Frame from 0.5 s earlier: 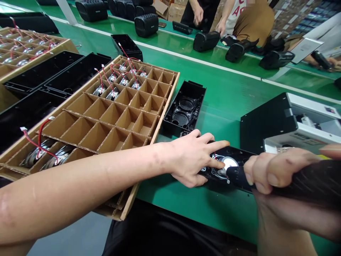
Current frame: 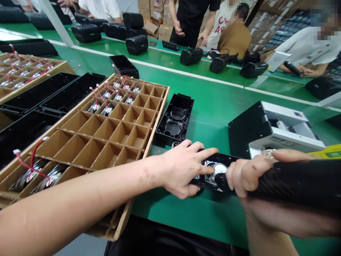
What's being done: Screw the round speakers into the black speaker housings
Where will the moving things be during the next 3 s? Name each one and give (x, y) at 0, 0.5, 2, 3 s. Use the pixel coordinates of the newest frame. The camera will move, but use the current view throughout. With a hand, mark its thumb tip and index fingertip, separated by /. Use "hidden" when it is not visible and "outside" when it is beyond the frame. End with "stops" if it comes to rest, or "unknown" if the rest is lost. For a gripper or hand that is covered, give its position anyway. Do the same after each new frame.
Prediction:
black electric screwdriver: hidden outside (305, 178) (284, 186)
left hand: (197, 189)/(215, 171) (194, 191)/(214, 161) (176, 190)/(193, 170) (179, 191)/(193, 172)

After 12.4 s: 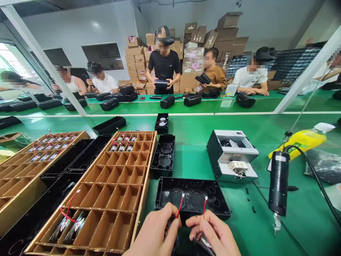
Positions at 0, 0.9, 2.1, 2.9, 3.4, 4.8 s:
black speaker housing: (192, 198) (192, 198) (192, 198) (192, 198) (192, 198) (193, 213)
round speaker with red wire: (169, 231) (181, 226) (178, 189) (180, 189) (180, 187) (184, 178)
round speaker with red wire: hidden (226, 241) (206, 193) (202, 196) (202, 197) (203, 194)
left hand: (177, 218)/(177, 226) (177, 238)/(184, 215) (174, 199)/(177, 191) (180, 194)/(180, 190) (182, 192)/(181, 189) (188, 201)/(190, 185)

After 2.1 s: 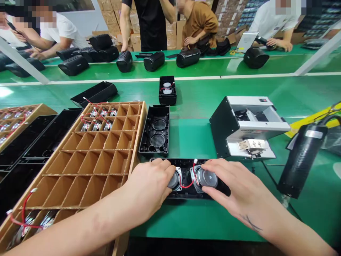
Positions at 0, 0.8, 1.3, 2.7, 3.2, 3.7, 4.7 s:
black electric screwdriver: (302, 161) (302, 161) (302, 161) (302, 161) outside outside hidden
round speaker with red wire: (172, 178) (175, 178) (175, 178) (178, 173) (181, 176) stops
left hand: (167, 188)/(171, 178) (174, 182)/(174, 177) (177, 181)/(176, 176) (186, 204)/(189, 178) (183, 197)/(204, 176) (189, 193)/(205, 178) (190, 197)/(205, 178)
right hand: (207, 184)/(203, 171) (199, 183)/(195, 172) (200, 185)/(198, 173) unknown

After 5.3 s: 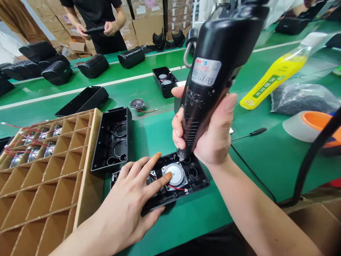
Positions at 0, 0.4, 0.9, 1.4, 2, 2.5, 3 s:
black electric screwdriver: (209, 82) (206, 85) (199, 99) (187, 110) hidden hidden hidden
left hand: (155, 200)/(171, 176) (157, 200)/(171, 176) (154, 198)/(170, 175) (160, 200)/(172, 175) (143, 207)/(167, 180) (149, 214)/(165, 182) (155, 216)/(166, 180)
right hand: (218, 85)/(172, 94) (238, 89)/(171, 95) (223, 109)/(168, 115) (213, 120)/(161, 125) unknown

